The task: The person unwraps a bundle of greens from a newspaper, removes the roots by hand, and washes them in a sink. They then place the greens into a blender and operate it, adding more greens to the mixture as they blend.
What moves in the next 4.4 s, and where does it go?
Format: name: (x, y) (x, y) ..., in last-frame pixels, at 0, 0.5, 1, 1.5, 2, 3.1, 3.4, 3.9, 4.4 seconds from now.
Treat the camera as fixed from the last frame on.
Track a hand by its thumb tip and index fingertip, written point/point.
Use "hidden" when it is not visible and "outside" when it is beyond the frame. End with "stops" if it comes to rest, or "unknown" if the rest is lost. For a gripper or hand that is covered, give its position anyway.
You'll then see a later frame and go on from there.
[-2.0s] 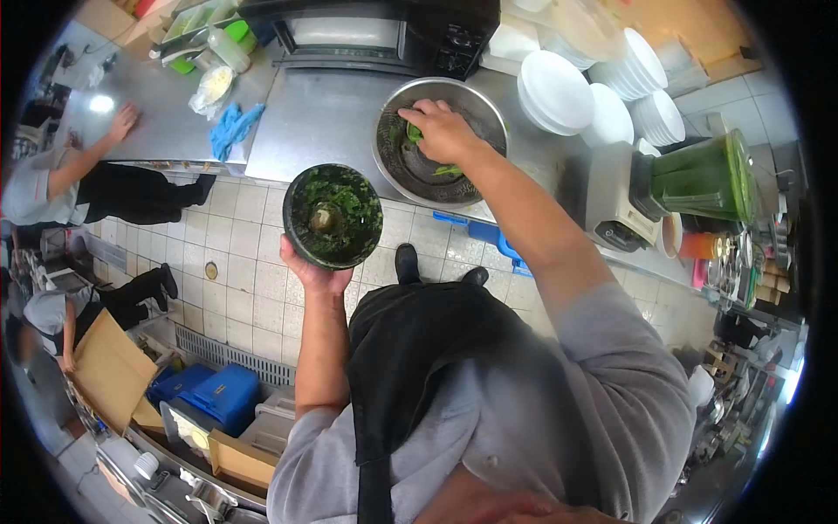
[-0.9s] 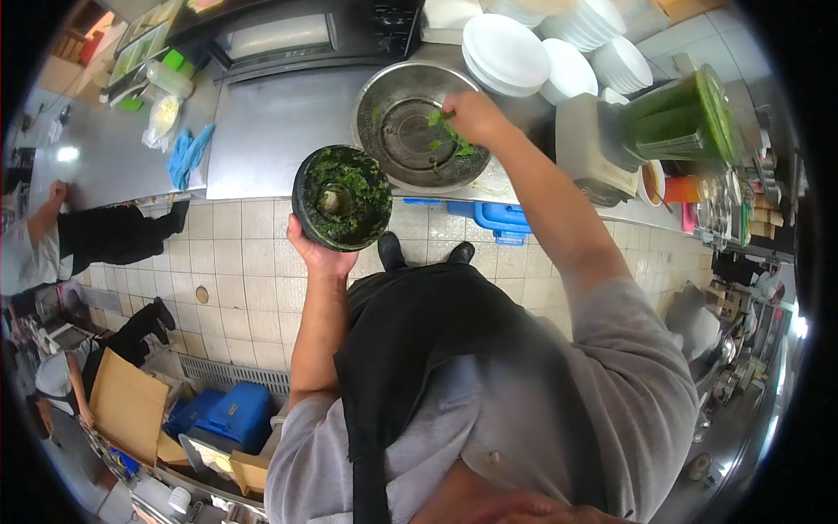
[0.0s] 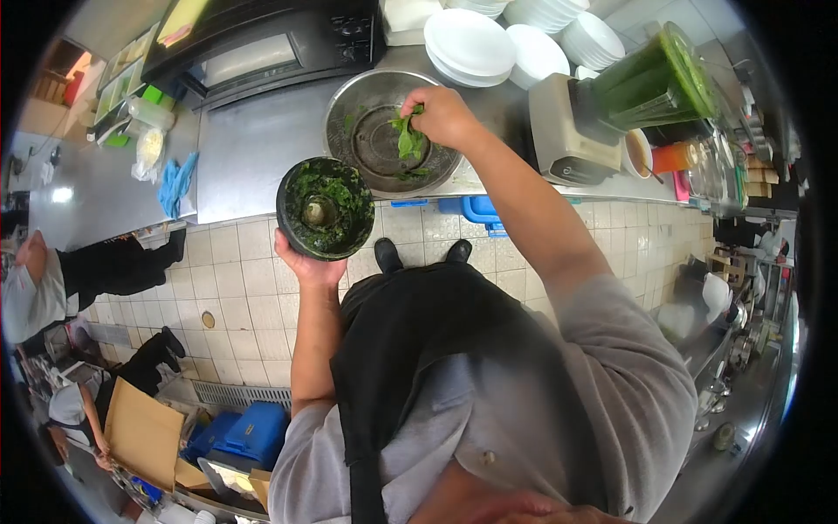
black blender lid: (325, 208) (326, 207) (327, 208) (339, 205) (354, 202) (392, 172) (405, 163) (755, 96) (723, 94)
handful of green leaves: (410, 136) (481, 103) (586, 67) (715, 75) (685, 73) (689, 76) (691, 77) (691, 77) hidden
right hand: (413, 125)/(405, 116) (403, 160)/(403, 153) (618, 62)/(614, 44) (737, 97)/(732, 80) (709, 83)/(703, 73) (724, 90)/(714, 81) (767, 116)/(762, 104) (694, 200)/(694, 193) (628, 265)/(627, 260)

